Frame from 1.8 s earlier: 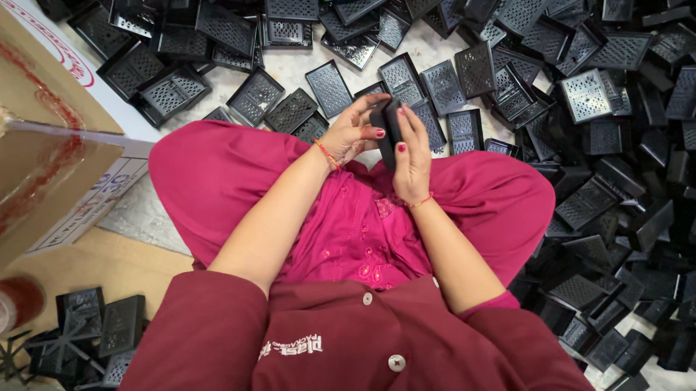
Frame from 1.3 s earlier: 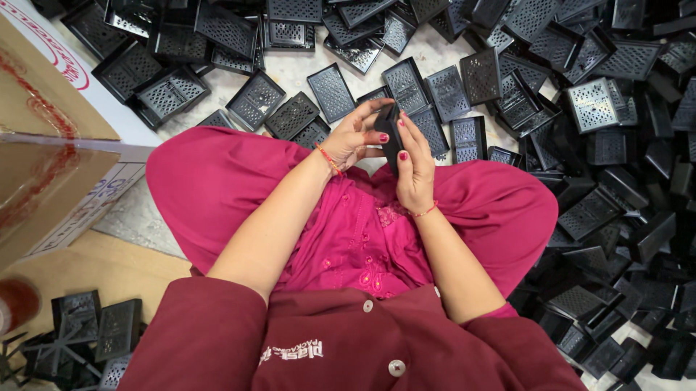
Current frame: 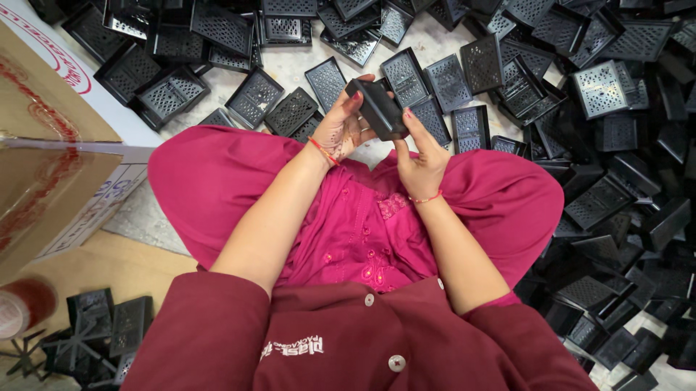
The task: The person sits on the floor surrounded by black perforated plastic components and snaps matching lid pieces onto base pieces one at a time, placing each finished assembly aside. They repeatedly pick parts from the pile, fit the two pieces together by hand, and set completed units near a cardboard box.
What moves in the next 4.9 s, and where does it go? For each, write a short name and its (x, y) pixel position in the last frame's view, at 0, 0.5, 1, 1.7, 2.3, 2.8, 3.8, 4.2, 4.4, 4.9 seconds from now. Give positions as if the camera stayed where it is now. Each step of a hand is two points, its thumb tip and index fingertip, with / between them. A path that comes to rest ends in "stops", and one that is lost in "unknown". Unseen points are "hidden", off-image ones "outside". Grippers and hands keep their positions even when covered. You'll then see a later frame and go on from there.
black perforated plastic base: (374, 111) (375, 97) hidden hidden hidden hidden hidden hidden hidden hidden
black perforated plastic tray: (372, 91) (372, 91) (380, 106) (380, 109) (310, 59) (336, 78) (371, 124) (369, 118) (370, 119) (374, 125)
black perforated plastic tray: (326, 84) (326, 84) (326, 84) (326, 84) (335, 84) (368, 75) (380, 129) (377, 117) (378, 117) (380, 122)
left hand: (355, 95)/(370, 77) (349, 70)/(342, 73) outside (379, 90)/(350, 50) (318, 49)/(299, 36) (349, 61)/(315, 48) (372, 139)/(384, 94) (371, 137)/(383, 88) (371, 137)/(382, 92) (376, 139)/(384, 96)
right hand: (398, 137)/(406, 114) (407, 109)/(398, 106) (371, 140)/(374, 116) (380, 125)/(383, 125) (349, 97)/(362, 74) (391, 75)/(396, 76) (377, 146)/(392, 121) (382, 142)/(382, 111) stops

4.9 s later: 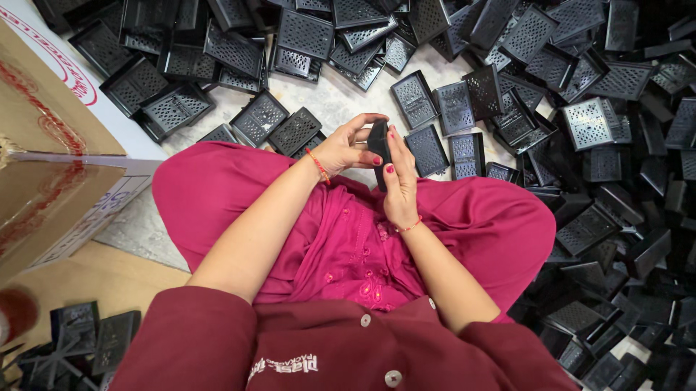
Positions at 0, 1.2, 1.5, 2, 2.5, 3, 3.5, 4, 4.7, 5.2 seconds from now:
black perforated plastic tray: (377, 150) (370, 127) (372, 132) hidden hidden hidden hidden hidden hidden hidden
black perforated plastic tray: (384, 149) (375, 124) (376, 129) hidden hidden hidden hidden hidden hidden hidden
black perforated plastic lid: (426, 151) (426, 151) (426, 151) (422, 138) (408, 130) (393, 147) (437, 129) (440, 133) (370, 156) (392, 163)
black perforated plastic base: (414, 100) (414, 100) (414, 100) (414, 100) (414, 100) (414, 100) (414, 100) (395, 107) (361, 159) (382, 167)
left hand: (377, 161)/(385, 120) (354, 113)/(363, 102) (361, 115)/(359, 113) unknown
right hand: (388, 165)/(389, 134) (386, 159)/(398, 136) (385, 152)/(396, 132) (398, 148)/(410, 137) (405, 148)/(410, 144) (403, 151)/(411, 135) (416, 136)/(440, 113) (440, 130)/(448, 121) (373, 161)/(376, 134) (395, 164)/(397, 136)

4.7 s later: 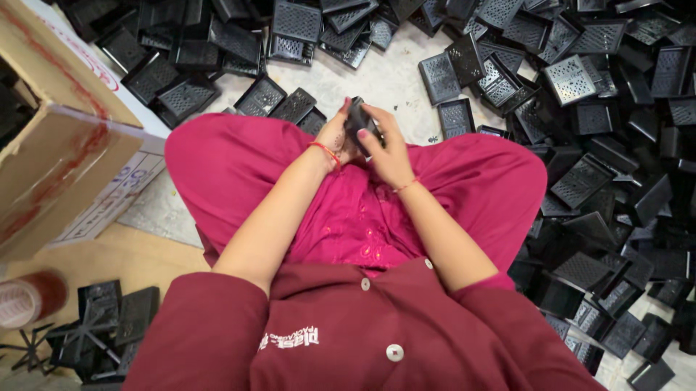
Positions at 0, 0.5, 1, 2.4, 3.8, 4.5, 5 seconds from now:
black perforated plastic lid: (364, 126) (384, 127) (378, 127) (364, 108) hidden hidden hidden
black perforated plastic base: (356, 128) (373, 130) (369, 126) (360, 107) hidden hidden hidden
black perforated plastic lid: (293, 106) (293, 106) (293, 106) (293, 106) (293, 106) (367, 100) (420, 115)
black perforated plastic base: (312, 122) (312, 122) (312, 122) (312, 122) (312, 122) (368, 120) (384, 106)
left hand: (345, 98)/(364, 107) (374, 128)/(376, 93) (372, 129)/(374, 95) (338, 97)/(356, 95) outside (328, 119)/(316, 92) (226, 126)/(235, 93)
right hand: (368, 132)/(369, 107) (389, 132)/(388, 105) (385, 136)/(380, 112) (385, 131)/(397, 107) (334, 147)/(326, 110) (382, 114)/(377, 97) (448, 90)/(421, 79)

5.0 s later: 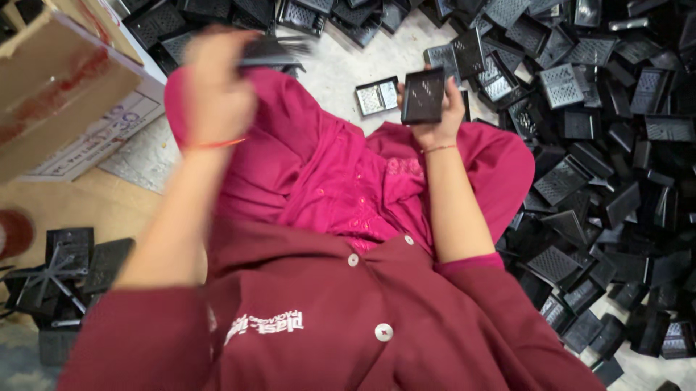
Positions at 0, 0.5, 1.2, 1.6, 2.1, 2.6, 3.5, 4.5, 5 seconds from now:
black perforated plastic lid: (423, 96) (417, 91) (372, 86) (357, 72) (355, 71) (387, 69) (385, 73) (386, 69) (386, 74)
black perforated plastic base: hidden hidden hidden hidden (372, 31) (430, 84) (396, 103) stops
left hand: (232, 78)/(246, 45) (118, 305)/(122, 281) (378, 84)/(383, 81) (357, 66)/(355, 66) (353, 63)/(363, 71) (387, 78)/(392, 60) (386, 113)/(392, 80) (386, 115)/(395, 78) (388, 118)/(390, 84)
right hand: (450, 80)/(426, 67) (423, 87)/(420, 80) (406, 105)/(388, 110) (394, 78)/(402, 63) (372, 35)/outside (435, 76)/(437, 51) (399, 106)/(399, 81) stops

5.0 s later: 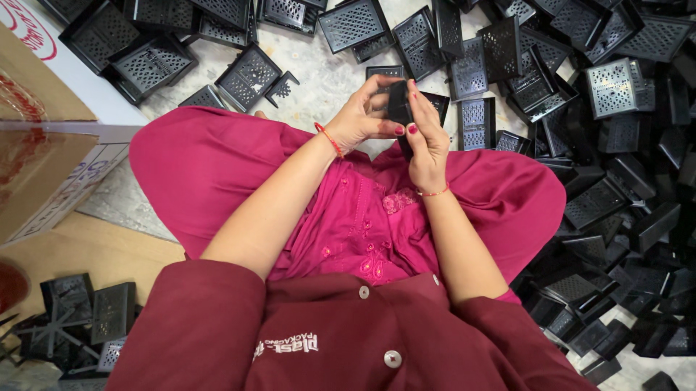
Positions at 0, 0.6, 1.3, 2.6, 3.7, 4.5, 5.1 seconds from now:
black perforated plastic lid: (398, 114) (397, 116) (379, 99) hidden hidden hidden hidden
black perforated plastic base: (435, 108) (435, 108) (435, 108) (435, 108) (394, 108) (377, 132) (384, 137)
black perforated plastic base: (407, 112) (404, 114) (388, 93) hidden hidden hidden hidden
black perforated plastic lid: (384, 74) (384, 74) (384, 74) (377, 81) (451, 100) (389, 119) (393, 126)
left hand: (397, 130)/(399, 83) (399, 132)/(398, 84) (375, 84)/(375, 61) outside (375, 112)/(377, 99) (383, 100)/(374, 76) (382, 119)/(383, 85)
right hand: (410, 125)/(409, 94) (409, 129)/(405, 100) (389, 125)/(401, 104) (374, 108)/(379, 84) (456, 87)/(460, 65) (391, 115)/(397, 84) (397, 131)/(399, 97)

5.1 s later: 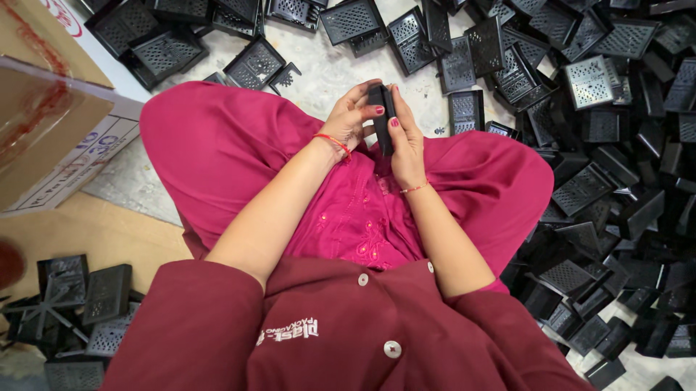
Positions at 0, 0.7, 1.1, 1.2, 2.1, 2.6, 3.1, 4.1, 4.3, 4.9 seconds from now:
black perforated plastic base: (380, 119) (374, 114) (366, 99) (365, 94) outside hidden hidden hidden hidden hidden
black perforated plastic lid: (388, 117) (380, 112) (371, 95) (370, 91) outside hidden hidden hidden hidden hidden
black perforated plastic tray: (411, 40) (411, 40) (411, 40) (411, 40) (411, 40) (411, 40) (402, 46) (367, 80) (382, 86) (382, 101)
black perforated plastic tray: (436, 24) (436, 24) (436, 24) (436, 24) (436, 24) (436, 24) (435, 25) (434, 26) (415, 59) (394, 98)
left hand: (378, 111)/(379, 82) (367, 96)/(367, 78) (348, 79)/(357, 69) (344, 74)/(355, 68) outside (372, 84)/(372, 74) (368, 74)/(369, 82) (359, 55)/(375, 45) (381, 82)/(386, 52) (383, 106)/(394, 64)
right hand: (392, 121)/(394, 89) (371, 137)/(391, 90) (382, 125)/(393, 98) (386, 122)/(394, 96) (377, 105)/(375, 95) (411, 80)/(416, 49) (394, 90)/(400, 86) (416, 50)/(426, 7) (409, 83)/(421, 39) (401, 108)/(406, 74)

